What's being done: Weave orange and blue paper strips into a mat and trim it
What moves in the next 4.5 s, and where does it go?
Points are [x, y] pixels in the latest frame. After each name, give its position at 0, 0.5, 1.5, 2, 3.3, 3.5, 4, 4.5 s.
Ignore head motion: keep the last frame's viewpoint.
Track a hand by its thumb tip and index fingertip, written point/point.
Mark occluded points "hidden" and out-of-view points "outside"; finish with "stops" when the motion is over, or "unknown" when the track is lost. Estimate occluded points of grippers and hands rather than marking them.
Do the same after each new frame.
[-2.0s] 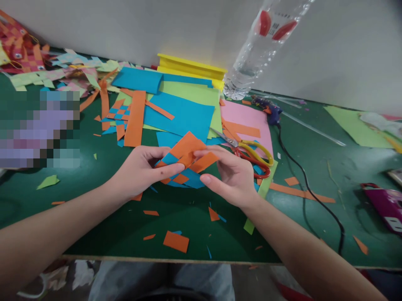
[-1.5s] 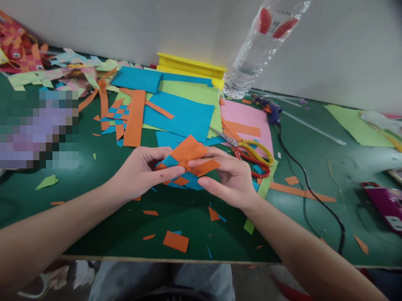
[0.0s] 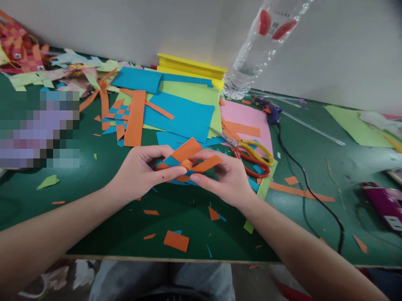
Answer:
orange and blue woven paper mat: [187, 164] [186, 164] [187, 171] [184, 170] [177, 142] [174, 140] [174, 138] [176, 137]
scissors with red and yellow handles: [244, 150] [244, 150] [244, 150] [244, 150] [240, 148] [240, 146] [234, 137] [211, 155]
left hand: [188, 170]/[178, 172] [188, 176]/[177, 166] [190, 169]/[189, 170] [186, 163]/[186, 159] [168, 140]/[163, 144] [164, 137]/[159, 141] stops
right hand: [190, 178]/[187, 161] [189, 177]/[187, 175] [190, 173]/[187, 173] [204, 152]/[198, 152] [250, 161]/[247, 156] [250, 159]/[251, 148] [233, 156]/[235, 141] [217, 168]/[220, 153]

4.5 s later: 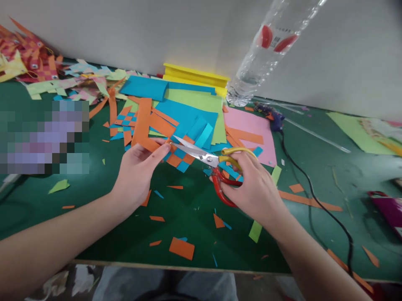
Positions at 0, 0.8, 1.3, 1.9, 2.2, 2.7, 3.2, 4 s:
scissors with red and yellow handles: [216, 162] [216, 163] [215, 164] [215, 164] [215, 165] [215, 165] [219, 159] [237, 148]
left hand: [169, 143]/[166, 145] [176, 149]/[171, 147] [180, 152]/[176, 151] [181, 155]/[178, 152] [182, 155]/[177, 154] [182, 154]/[177, 153] [178, 151]/[175, 148] [176, 147]/[170, 150]
right hand: [221, 176]/[225, 160] [222, 176]/[225, 163] [223, 178]/[223, 164] [223, 177]/[222, 163] [223, 177]/[224, 164] [226, 176]/[224, 165] [224, 174]/[226, 159] [223, 168]/[244, 153]

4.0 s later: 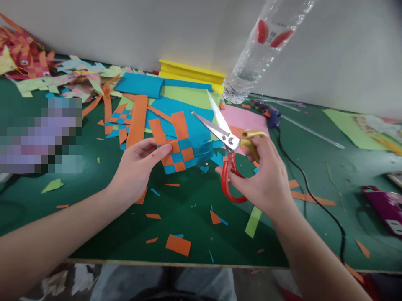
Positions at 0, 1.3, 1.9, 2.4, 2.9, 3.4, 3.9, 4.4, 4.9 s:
orange and blue woven paper mat: [179, 145] [181, 134] [184, 133] [190, 140] [189, 141] [185, 139] [177, 120] [175, 120] [180, 130]
scissors with red and yellow handles: [232, 144] [227, 146] [215, 155] [212, 158] [212, 158] [225, 146] [241, 133] [228, 142] [219, 149]
left hand: [171, 144]/[166, 147] [162, 142]/[170, 135] [167, 141]/[165, 138] [171, 149]/[168, 141] [170, 150]/[168, 142] [168, 147]/[164, 139] [161, 136]/[155, 128] [158, 133]/[152, 125] [168, 143]/[163, 139]
right hand: [219, 165]/[239, 149] [224, 166]/[230, 145] [222, 170]/[223, 149] [220, 170]/[220, 152] [220, 166]/[220, 154] [226, 160]/[229, 149] [235, 153]/[242, 140] [233, 157]/[235, 145] [227, 160]/[227, 149]

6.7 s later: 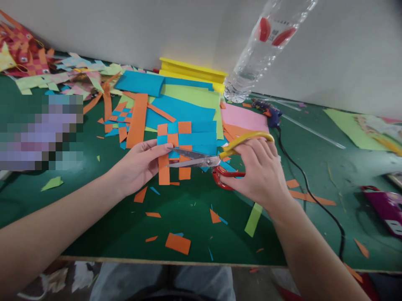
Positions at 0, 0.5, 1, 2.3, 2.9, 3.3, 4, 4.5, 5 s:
orange and blue woven paper mat: [181, 144] [182, 146] [185, 150] [184, 150] [181, 146] [179, 146] [185, 147] [187, 150] [187, 151]
left hand: [172, 147]/[173, 147] [175, 149]/[171, 150] [177, 151]/[174, 155] [177, 152]/[171, 156] [175, 146]/[171, 151] [174, 145]/[172, 149] [176, 149]/[170, 154] [177, 154]/[174, 158] [177, 151]/[175, 156]

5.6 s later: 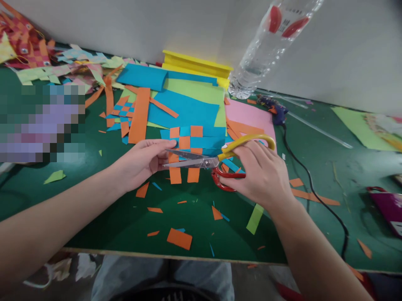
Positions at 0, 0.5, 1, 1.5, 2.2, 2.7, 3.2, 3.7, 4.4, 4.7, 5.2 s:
scissors with red and yellow handles: [215, 161] [218, 157] [220, 157] [221, 156] [228, 152] [224, 158] [215, 161] [215, 160] [216, 159] [217, 159] [218, 156]
left hand: [181, 142]/[174, 150] [177, 141]/[174, 147] [178, 141]/[178, 148] [178, 142]/[179, 150] [172, 137]/[174, 142] [185, 152]/[181, 146] [180, 150]/[178, 150] [180, 150]/[176, 147] [177, 151]/[171, 151] [176, 150]/[173, 151] [175, 147]/[174, 150]
right hand: [220, 165]/[227, 155] [221, 164]/[232, 153] [228, 159]/[233, 154] [228, 158]/[235, 154] [232, 158]/[239, 150] [226, 169]/[235, 150] [220, 170]/[227, 154] [219, 168]/[228, 154] [221, 164]/[229, 154] [222, 163]/[230, 153] [225, 161]/[231, 152]

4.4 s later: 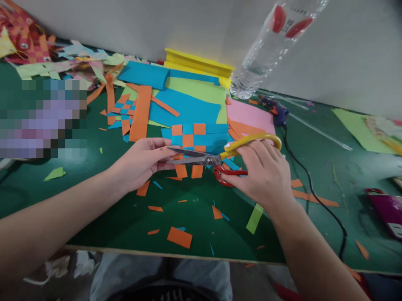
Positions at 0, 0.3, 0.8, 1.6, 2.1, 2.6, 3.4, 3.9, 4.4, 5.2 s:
orange and blue woven paper mat: [192, 145] [192, 145] [192, 143] [191, 142] [190, 145] [186, 140] [187, 143] [185, 139] [184, 146] [189, 150]
scissors with red and yellow handles: [217, 159] [218, 158] [219, 156] [221, 155] [222, 154] [234, 144] [224, 153] [233, 148] [245, 133] [240, 143]
left hand: [179, 150]/[172, 150] [177, 149]/[174, 150] [177, 146]/[175, 149] [180, 143]/[176, 149] [179, 142]/[176, 147] [177, 140]/[167, 146] [174, 138]/[174, 143] [176, 138]/[172, 141] [178, 141]/[172, 140] [188, 156]/[186, 148]
right hand: [222, 164]/[230, 153] [223, 163]/[231, 153] [226, 161]/[232, 152] [228, 159]/[233, 150] [230, 158]/[235, 150] [236, 155]/[243, 143] [227, 161]/[236, 149] [234, 157]/[244, 143] [240, 151]/[256, 135] [244, 145]/[250, 136]

